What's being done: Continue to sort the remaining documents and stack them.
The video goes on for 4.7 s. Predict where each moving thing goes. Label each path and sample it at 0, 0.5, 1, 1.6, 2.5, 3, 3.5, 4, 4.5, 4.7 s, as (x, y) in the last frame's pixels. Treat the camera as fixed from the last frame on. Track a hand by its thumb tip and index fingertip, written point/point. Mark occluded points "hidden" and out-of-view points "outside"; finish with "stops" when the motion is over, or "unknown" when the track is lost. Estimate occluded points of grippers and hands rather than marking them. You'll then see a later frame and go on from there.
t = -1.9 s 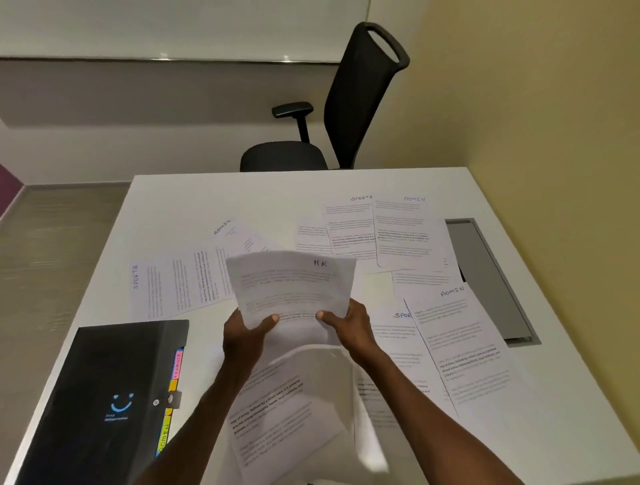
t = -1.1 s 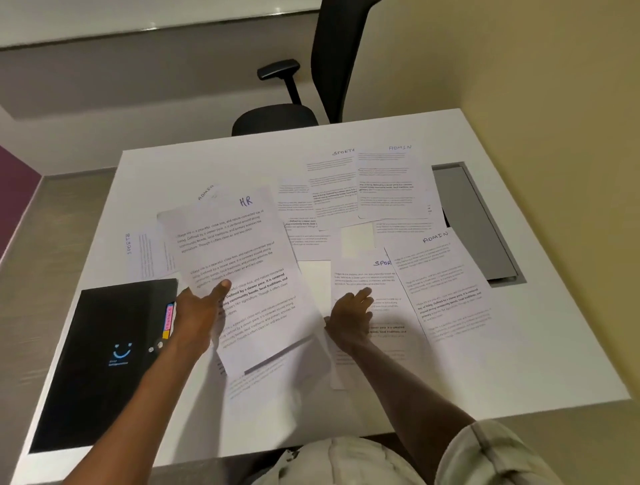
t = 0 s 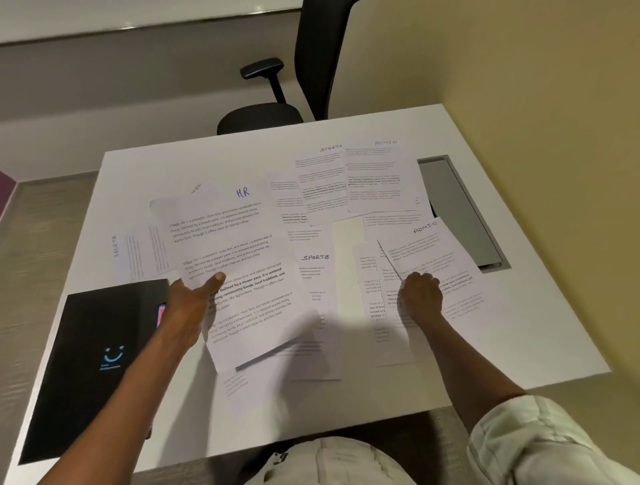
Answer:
stack of HR papers: (238, 272) (268, 268) (286, 262) (273, 268) (287, 263) (276, 269) (257, 272) (262, 265) (329, 264) (338, 257)
sheet labeled ADMIN: (440, 275) (502, 290) (518, 301) stops
sheet labeled ADMIN: (400, 300) (400, 300) (427, 292) (427, 293) (458, 298) stops
sheet labeled HR: (372, 302) (372, 302) (372, 302) (372, 302) (393, 304) (373, 325) (389, 298) (381, 268) (350, 282) hidden
left hand: (223, 275)/(212, 264) (253, 264)/(241, 258) (274, 257)/(263, 249) (261, 266)/(250, 259) (273, 262)/(263, 254) (262, 263)/(251, 258) (246, 268)/(233, 261) (261, 259)/(252, 249) (287, 230)/(308, 244) (308, 240)/(306, 245)
right hand: (402, 307)/(411, 302) (466, 290)/(463, 291) (378, 300)/(402, 293) (390, 299)/(392, 300) (391, 330)/(386, 316) (366, 323)/(400, 312) (405, 282)/(408, 284) (389, 232)/(394, 221) (365, 244)/(383, 230) (369, 248)/(375, 238)

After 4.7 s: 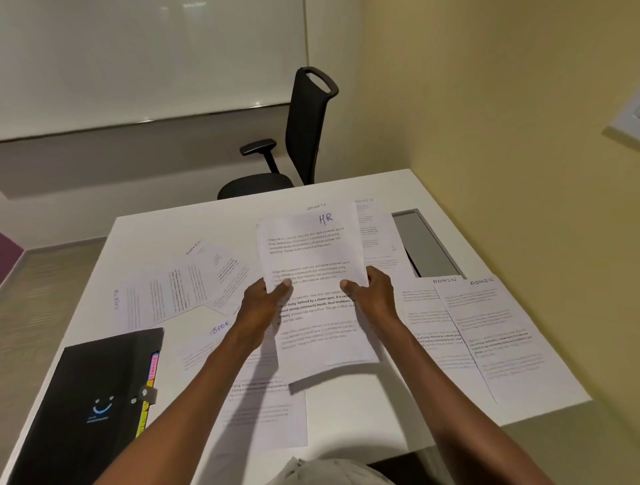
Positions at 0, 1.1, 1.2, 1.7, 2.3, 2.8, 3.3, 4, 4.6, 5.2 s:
stack of HR papers: (318, 292) (340, 306) (331, 303) (266, 304) (204, 306) (199, 299) (222, 289) (266, 272) (269, 263) (281, 262)
sheet labeled SPORTS: (282, 238) (282, 238) (282, 238) (282, 238) (262, 247) (247, 250) (259, 271) stops
sheet labeled SPORTS: (310, 234) (310, 234) (310, 234) (310, 234) (310, 234) (310, 234) (291, 226) (285, 229) stops
sheet labeled ADMIN: (372, 230) (372, 230) (372, 230) (372, 230) (372, 230) (372, 230) (372, 230) (355, 225) (321, 234) (328, 227)
left hand: (290, 277)/(290, 283) (307, 304)/(311, 298) (298, 300)/(302, 294) (248, 307)/(251, 305) (185, 309)/(185, 304) (182, 304)/(180, 295) (202, 292)/(198, 281) (248, 275)/(247, 270) (253, 262)/(248, 263) (267, 260)/(264, 257)
right hand: (344, 283)/(349, 275) (366, 321)/(371, 306) (363, 317)/(365, 305) (307, 308)/(307, 307) (283, 289)/(305, 278) (273, 298)/(285, 278) (284, 272)/(302, 264) (339, 266)/(343, 258) (308, 278)/(311, 275) (385, 258)/(411, 259)

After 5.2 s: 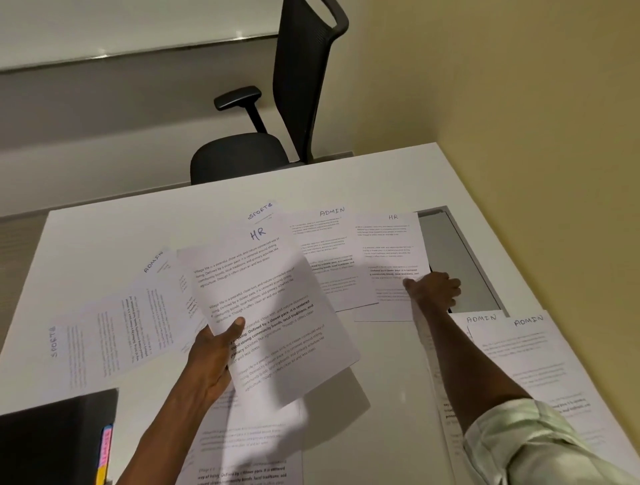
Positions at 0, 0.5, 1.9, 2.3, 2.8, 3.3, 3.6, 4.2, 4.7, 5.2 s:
stack of HR papers: (268, 314) (281, 304) (307, 351) (368, 372) (379, 356) (389, 361) (383, 354) (375, 358) (386, 341) (378, 363)
sheet labeled HR: (392, 266) (392, 265) (354, 309) (371, 345) hidden hidden hidden hidden hidden hidden
left hand: (247, 319)/(243, 305) (256, 311)/(253, 296) (292, 344)/(295, 332) (317, 378)/(334, 361) (340, 357)/(341, 341) (352, 363)/(339, 345) (346, 354)/(336, 338) (338, 349)/(331, 331) (349, 352)/(337, 334) (349, 384)/(337, 365)
right hand: (405, 283)/(439, 284) (407, 280)/(432, 273) (419, 307)/(432, 329) (420, 329)/(438, 296) (423, 358)/(423, 334) (424, 369)/(428, 346) (425, 359)/(426, 337) (417, 349)/(415, 327) (424, 352)/(427, 329) (411, 389)/(417, 363)

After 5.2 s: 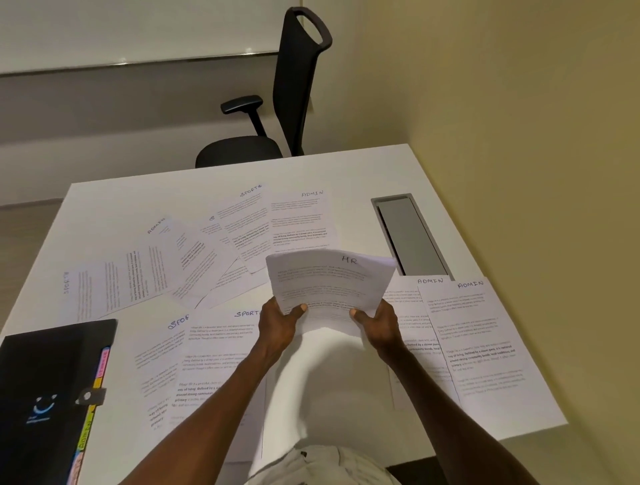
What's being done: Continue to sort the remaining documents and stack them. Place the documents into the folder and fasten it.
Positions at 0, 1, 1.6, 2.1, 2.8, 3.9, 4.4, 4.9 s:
stack of HR papers: (329, 291) (203, 321) (180, 354) (177, 355) (165, 352) (21, 372) (7, 397) (19, 386)
black expanding folder: (48, 405) (48, 405) (46, 413) (52, 413) (47, 414) (17, 425) (5, 430) (16, 431)
left hand: (305, 306)/(297, 294) (47, 366)/(49, 359) (89, 379)/(67, 376) (105, 372)/(74, 373) (103, 377)/(91, 349) outside outside outside
right hand: (354, 311)/(359, 291) (214, 335)/(221, 317) (178, 369)/(193, 346) (172, 371)/(192, 349) (167, 366)/(180, 345) (35, 381)/(36, 380) (13, 404)/(15, 392) outside/(17, 383)

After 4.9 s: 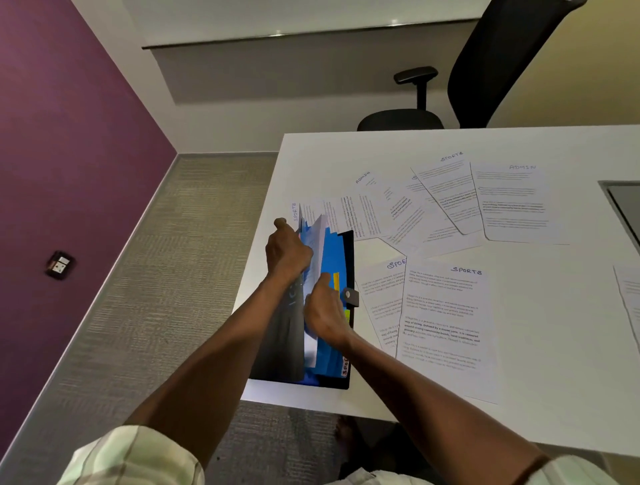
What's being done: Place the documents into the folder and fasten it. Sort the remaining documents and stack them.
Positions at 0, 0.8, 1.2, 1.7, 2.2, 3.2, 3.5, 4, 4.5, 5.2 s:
stack of HR papers: (313, 280) (308, 290) (316, 295) hidden hidden hidden hidden hidden hidden hidden
black expanding folder: (298, 315) (296, 311) (301, 308) (286, 305) (294, 311) (303, 294) stops
sheet labeled SPORTS: (447, 328) (447, 328) (447, 328) (447, 328) (447, 328) (439, 324) (440, 327) (480, 321) (500, 322) (497, 318)
sheet labeled ADMIN: (630, 305) (630, 305) (630, 305) (630, 305) (630, 305) (630, 305) (630, 305) (630, 305) outside outside
sheet labeled SPORTS: (382, 300) (382, 300) (382, 300) (382, 300) (382, 300) (382, 300) (403, 295) (432, 293) (427, 290) (427, 290)
left hand: (308, 253)/(285, 226) (304, 248)/(282, 222) (309, 244)/(289, 224) (328, 270)/(303, 235) (305, 318)/(301, 294) (370, 293)/(368, 279) (415, 330)/(399, 313) (458, 329)/(424, 310) (521, 309)/(483, 280) (557, 300)/(533, 283)
right hand: (309, 290)/(319, 276) (311, 289)/(317, 285) (368, 288)/(360, 290) (353, 291)/(342, 288) (360, 299)/(351, 298) (456, 311)/(456, 308) (484, 338)/(484, 321) (549, 330)/(532, 313) (609, 326)/outside (623, 319)/outside

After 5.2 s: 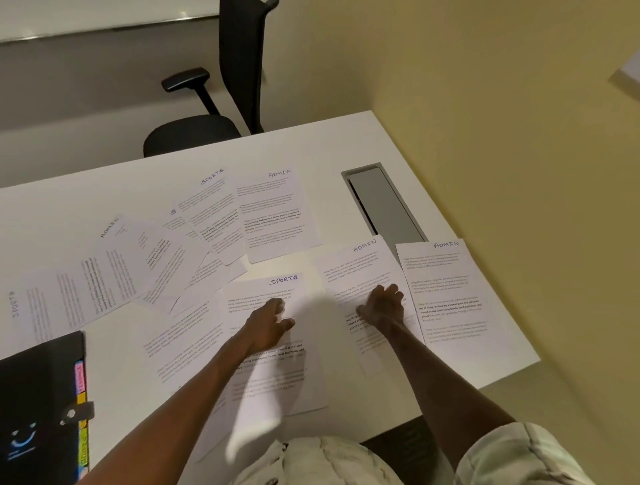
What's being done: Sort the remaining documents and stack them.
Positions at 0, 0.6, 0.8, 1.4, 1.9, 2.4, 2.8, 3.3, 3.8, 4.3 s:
sheet labeled SPORTS: (272, 342) (263, 359) stops
sheet labeled ADMIN: (450, 302) (450, 302) (450, 302) (450, 302) (450, 302) (450, 298) (438, 300) (428, 291) (393, 250) (371, 265)
sheet labeled ADMIN: (365, 302) (344, 313) (344, 314) (332, 265) (312, 269) (342, 262) (360, 276) (341, 273) (322, 278) (364, 270)
left hand: (293, 319)/(282, 303) (330, 340)/(326, 322) (330, 341)/(322, 320) (277, 263)/(263, 262) (278, 275)/(282, 265) (332, 262)/(329, 255) (355, 273)/(351, 267) (334, 271)/(336, 267) (337, 272)/(335, 269) (345, 242)/(345, 248)
right hand: (359, 307)/(379, 296) (352, 317)/(380, 299) (373, 300)/(387, 300) (369, 252)/(370, 257) (351, 273)/(360, 278) (437, 287)/(440, 292) (452, 306)/(492, 302) (470, 286)/(471, 280) (446, 249)/(450, 253) (411, 267)/(413, 254)

